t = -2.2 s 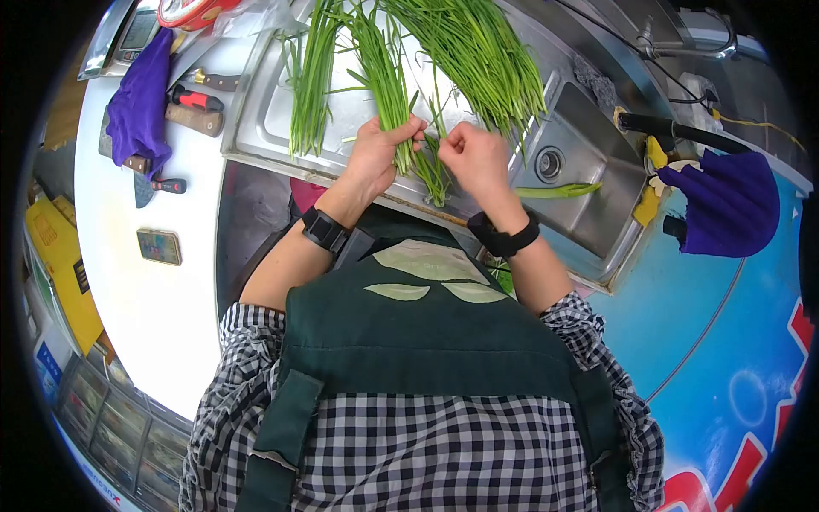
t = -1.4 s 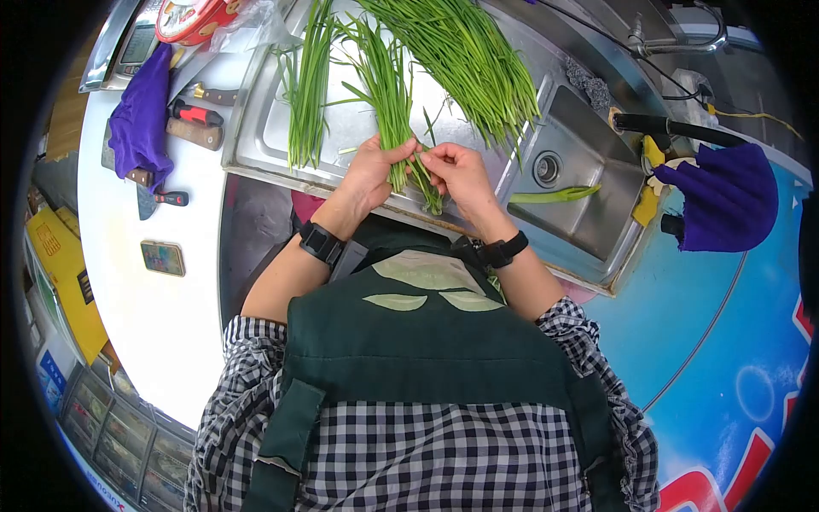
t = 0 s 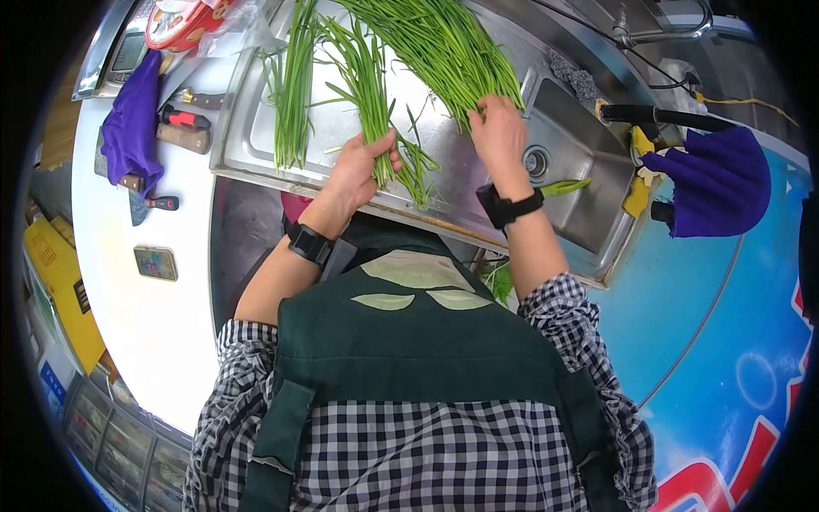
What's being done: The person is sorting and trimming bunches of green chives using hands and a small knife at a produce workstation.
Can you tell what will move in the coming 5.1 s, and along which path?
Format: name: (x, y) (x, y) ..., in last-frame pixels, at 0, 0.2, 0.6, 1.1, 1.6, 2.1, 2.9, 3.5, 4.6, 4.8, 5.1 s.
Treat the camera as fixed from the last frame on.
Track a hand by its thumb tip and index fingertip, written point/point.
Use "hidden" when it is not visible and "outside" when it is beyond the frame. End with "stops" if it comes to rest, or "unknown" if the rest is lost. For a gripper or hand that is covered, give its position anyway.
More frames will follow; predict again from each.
left hand: (392, 131)/(392, 134) (394, 134)/(393, 136) (401, 140)/(401, 138) (406, 137)/(404, 136) (387, 133)/(391, 134) (394, 142)/(396, 138) (388, 139)/(389, 136) (390, 136)/(397, 136) (370, 130)/(383, 129) (367, 133)/(379, 132) (374, 135)/(384, 134)
right hand: (480, 112)/(483, 107) (472, 117)/(479, 120) (455, 127)/(464, 127) (425, 162)/(430, 161) (423, 164)/(428, 168) (410, 159)/(410, 160) (430, 144)/(432, 144) (431, 129)/(434, 133) (406, 145)/(406, 142) (394, 152)/(393, 158) (394, 166)/(398, 170)

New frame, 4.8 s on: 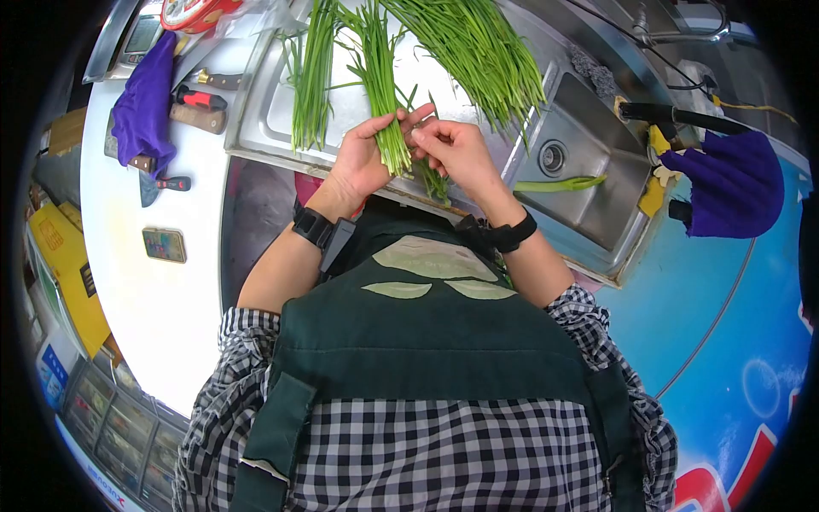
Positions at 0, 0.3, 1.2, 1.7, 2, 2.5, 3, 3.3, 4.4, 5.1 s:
bunch of green chives: (379, 79) (380, 81) (390, 82) (400, 86) (399, 86) (392, 85) (374, 86) (368, 84) (392, 92) (372, 83)
left hand: (388, 116)/(400, 115) (395, 119)/(406, 118) (411, 126)/(416, 128) (428, 119)/(431, 122) (427, 125)/(430, 124) (421, 128)/(421, 124) (410, 123)/(409, 119) (398, 121)/(402, 114) (418, 129)/(424, 129) (397, 117)/(398, 115)
right hand: (416, 136)/(414, 143) (414, 151)/(418, 156) (513, 103)/(521, 104) (442, 153)/(439, 156) (428, 152)/(435, 152) (426, 142)/(434, 144) (444, 152)/(449, 147) (460, 153)/(467, 141) (426, 141)/(424, 138) (448, 174)/(448, 173)

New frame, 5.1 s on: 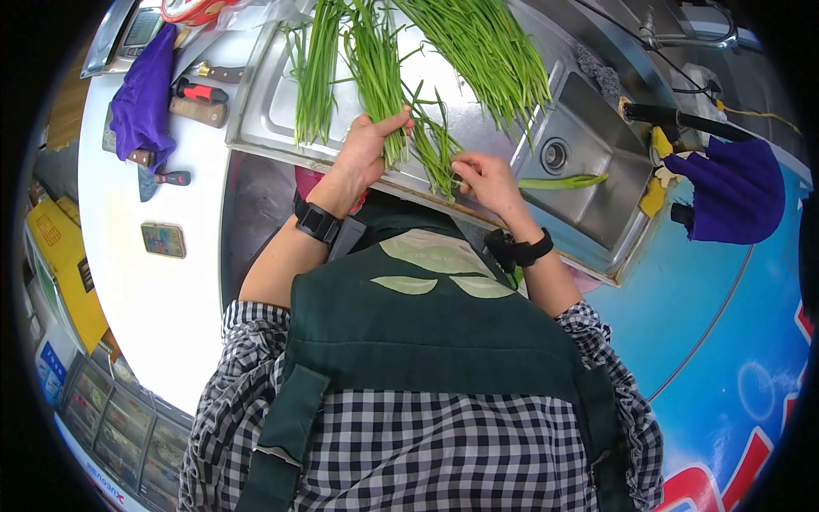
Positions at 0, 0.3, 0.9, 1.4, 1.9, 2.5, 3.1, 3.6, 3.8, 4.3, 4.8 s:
bunch of green chives: (380, 77) (400, 79) (394, 80) (388, 76) (375, 80) (390, 74) (392, 68) (393, 69) (394, 67) (376, 71) (392, 81)
left hand: (405, 112)/(406, 110) (427, 130)/(429, 121) (411, 124)/(417, 119) (410, 128)/(410, 123) (391, 142)/(391, 136) (394, 146)/(391, 138) (388, 141)/(386, 134) (386, 138)/(387, 129) (386, 137)/(388, 127) (364, 146)/(364, 137) (374, 150)/(376, 129)
right hand: (454, 171)/(454, 170) (421, 121)/(429, 118) (423, 113)/(423, 116) (427, 101)/(424, 107) (451, 142)/(453, 153) (444, 54)/(444, 45) (434, 38)/(443, 40) (446, 41)/(446, 40) (445, 47)/(444, 46) (462, 111)/(473, 106) (401, 59)/(414, 75)

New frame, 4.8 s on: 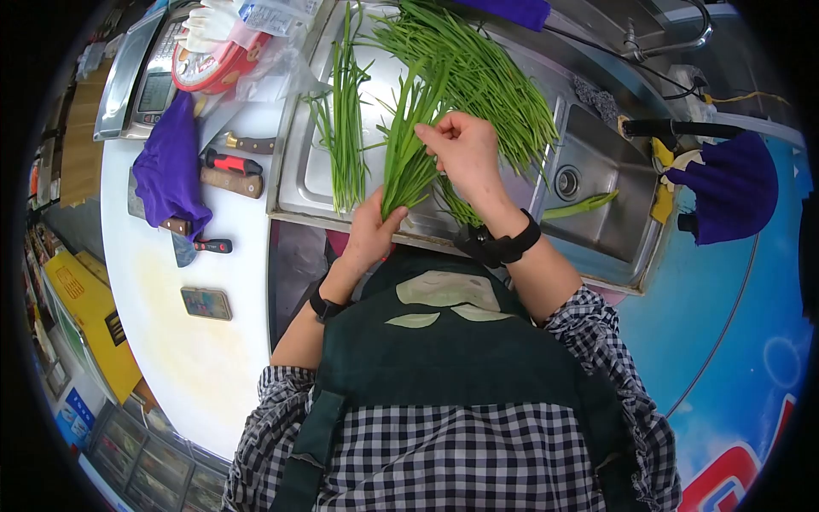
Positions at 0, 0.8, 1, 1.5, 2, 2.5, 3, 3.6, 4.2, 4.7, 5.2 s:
bunch of green chives: (409, 143) (389, 159) (352, 147) (369, 146) (376, 179) (327, 168) (299, 138) (289, 137) (293, 133) stops
left hand: (403, 209)/(402, 190) (389, 224)/(386, 214) (369, 212)/(366, 204) (374, 222)/(372, 217) (373, 254)/(372, 237) (342, 241)/(341, 235) (338, 187)/(327, 173) (334, 187)/(322, 178) (337, 182)/(325, 173) stops
right hand: (417, 128)/(430, 141) (446, 180)/(446, 182) (452, 216)/(459, 211) (493, 92)/(467, 87) (477, 135)/(462, 133) (456, 186)/(455, 187) (375, 109)/(373, 109) (330, 77)/(338, 77) (335, 68)/(343, 70) (339, 65)/(346, 66) (340, 62)/(347, 62)

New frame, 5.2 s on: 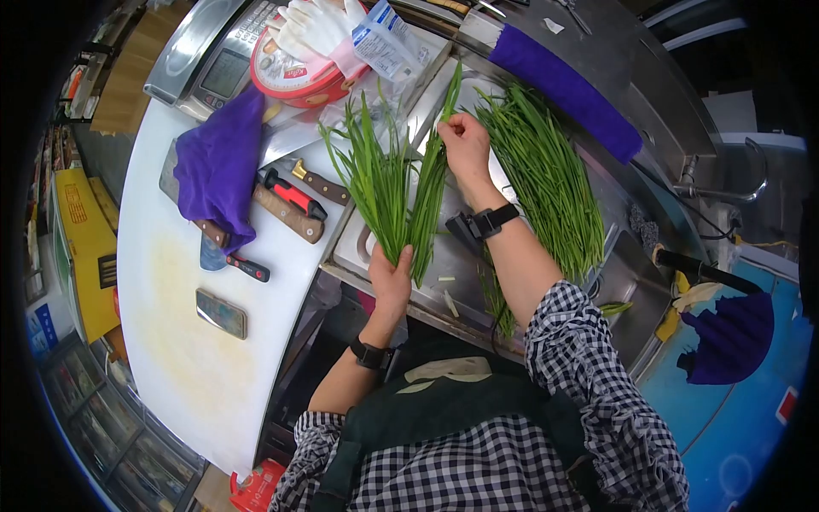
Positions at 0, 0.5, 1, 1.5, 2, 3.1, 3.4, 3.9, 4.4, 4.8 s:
bunch of green chives: (377, 186) (379, 183) (385, 184) (439, 174) (436, 183) (484, 231) stops
large bundle of green chives: (548, 175) (548, 175) (548, 175) (548, 175) (548, 175) (548, 175) (548, 175) (548, 175) (564, 177) (570, 199)
left hand: (407, 246)/(398, 232) (409, 244)/(397, 230) (412, 241)/(401, 228) (428, 242)/(417, 233) (420, 238)/(402, 207) (443, 269)/(443, 253) (454, 270)/(458, 256) (462, 270)/(465, 258) (459, 269)/(462, 257) (466, 270)/(473, 255)
right hand: (438, 127)/(443, 128) (446, 128)/(439, 129) (456, 135)/(450, 139) (497, 215)/(493, 222) (506, 301)/(505, 298) (578, 292)/(584, 274) (597, 269)/(608, 252) (582, 243)/(616, 216) (578, 237)/(600, 222) (576, 260)/(594, 231)

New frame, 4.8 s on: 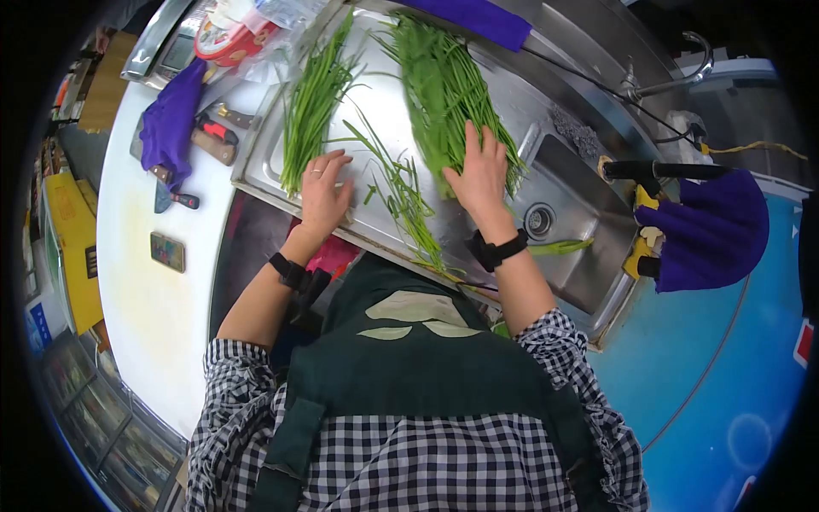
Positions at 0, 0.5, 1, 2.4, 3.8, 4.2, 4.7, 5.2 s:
small bunch of chive stalks: hidden hidden (436, 127) (389, 128) (396, 125) (401, 128) (395, 132) (374, 119)
left hand: (342, 177)/(344, 159) (441, 137)/(434, 112) (433, 164)/(437, 171) (411, 164)/(416, 170) (406, 157)/(405, 157) (419, 162)/(421, 162) (409, 156)/(413, 156) (389, 143)/(392, 144)
right hand: (466, 162)/(476, 125) (464, 186)/(478, 189) (438, 202)/(446, 205) (450, 186)/(456, 188) (450, 172)/(461, 174) (439, 175)/(440, 181) (422, 188)/(427, 198) (423, 217)/(435, 220)

